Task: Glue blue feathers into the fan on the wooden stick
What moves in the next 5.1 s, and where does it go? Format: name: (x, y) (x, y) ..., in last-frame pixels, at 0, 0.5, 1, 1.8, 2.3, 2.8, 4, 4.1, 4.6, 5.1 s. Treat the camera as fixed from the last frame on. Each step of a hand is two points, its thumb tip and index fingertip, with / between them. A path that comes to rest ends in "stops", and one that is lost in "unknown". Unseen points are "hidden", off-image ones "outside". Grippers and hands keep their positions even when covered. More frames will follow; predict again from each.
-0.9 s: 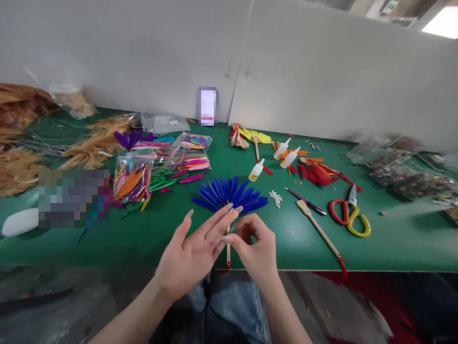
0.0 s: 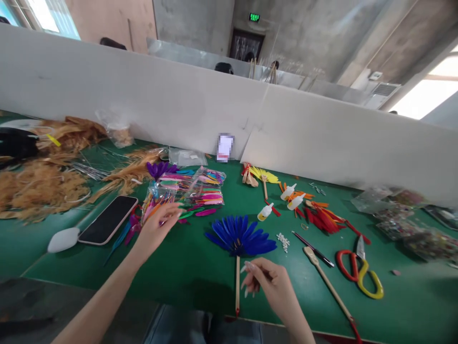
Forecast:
clear plastic bag of multicolored feathers: (210, 178) (211, 175) (209, 164) (228, 191) (231, 236) (232, 262) (240, 268) (240, 264) (255, 258) (250, 253)
left hand: (180, 214)/(181, 206) (203, 172)/(200, 168) (202, 158)/(202, 156) (208, 171)/(217, 166) (214, 205)/(229, 201) (237, 247)/(248, 224) (241, 212)/(236, 221) (243, 215)/(238, 220) (222, 209)/(225, 203) (233, 236)/(237, 244)
right hand: (247, 262)/(245, 278) (230, 269)/(225, 270) (229, 269)/(220, 265) (248, 265)/(245, 249) (290, 257)/(283, 239) (248, 251)/(241, 237) (239, 275)/(232, 263) (244, 277)/(236, 260) (256, 268)/(254, 254) (266, 266)/(257, 246)

